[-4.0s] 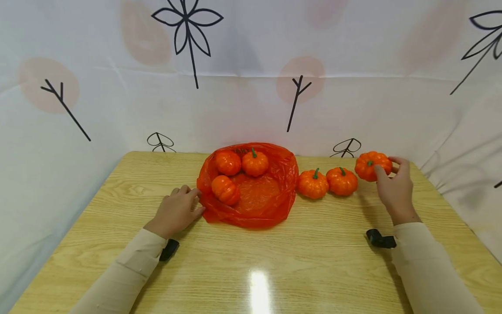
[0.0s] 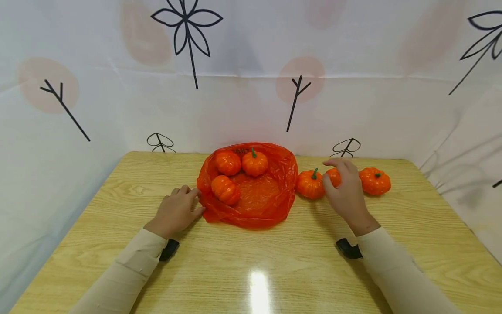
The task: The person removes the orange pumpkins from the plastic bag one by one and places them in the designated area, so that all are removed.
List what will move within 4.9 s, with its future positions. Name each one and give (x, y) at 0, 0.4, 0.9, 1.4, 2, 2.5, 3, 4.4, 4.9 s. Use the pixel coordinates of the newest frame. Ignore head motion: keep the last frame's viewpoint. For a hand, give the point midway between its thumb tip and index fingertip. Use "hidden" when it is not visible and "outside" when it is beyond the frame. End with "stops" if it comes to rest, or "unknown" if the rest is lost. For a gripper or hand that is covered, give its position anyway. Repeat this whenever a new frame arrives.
right hand: (333, 170) (315, 172) (294, 174) (280, 178) (264, 182) (246, 186) (232, 191) (234, 192) (236, 192)

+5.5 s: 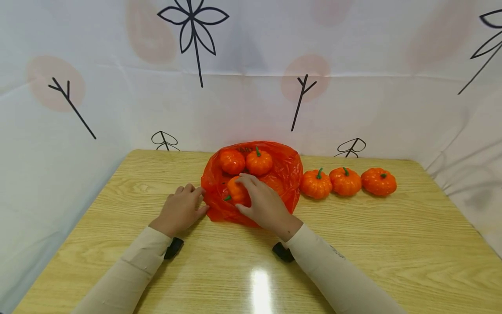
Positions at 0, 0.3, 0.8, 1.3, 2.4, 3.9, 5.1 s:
small orange pumpkin: (239, 190) (242, 190) (246, 180) (263, 178) (304, 185) (360, 199) (371, 205)
right hand: (242, 195) (245, 191) (252, 185) (270, 185) (315, 187) (372, 197) (384, 202)

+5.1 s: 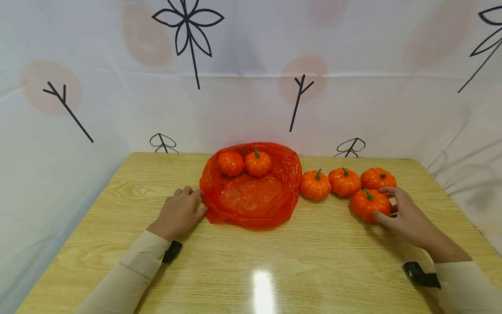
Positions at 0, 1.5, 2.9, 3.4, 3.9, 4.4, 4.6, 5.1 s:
right hand: (384, 202) (401, 188) (328, 184) (306, 183) (291, 178) (273, 169) (270, 166) (266, 162)

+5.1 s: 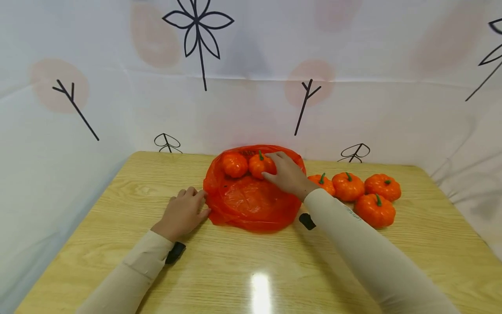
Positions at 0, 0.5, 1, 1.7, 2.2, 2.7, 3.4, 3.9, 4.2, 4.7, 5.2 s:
small orange pumpkin: (262, 167) (261, 167) (260, 168) (261, 171) (267, 171) (275, 179) (297, 194) (313, 203) (318, 207) (323, 212) (326, 210)
right hand: (270, 165) (269, 164) (266, 168) (268, 170) (275, 171) (284, 184) (307, 200) (323, 210) (327, 212) (332, 215) (337, 212)

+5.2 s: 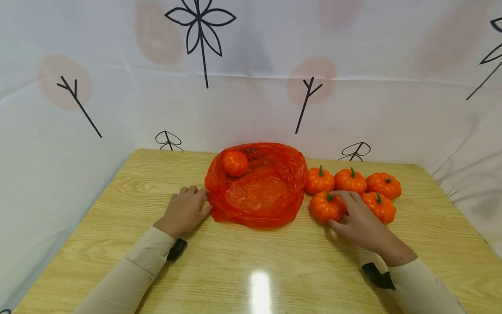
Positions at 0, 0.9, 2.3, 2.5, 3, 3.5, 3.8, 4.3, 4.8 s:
small orange pumpkin: (327, 208) (332, 202) stops
small orange pumpkin: (235, 163) (235, 163) (235, 163) (235, 163) (234, 164) (233, 166) (233, 168) (237, 171) (260, 186)
left hand: (216, 202) (216, 202) (228, 199) (229, 200) (226, 201) stops
right hand: (337, 210) (346, 202) (255, 173) (249, 170) (239, 166) (236, 168) (235, 171) (240, 171) (266, 188)

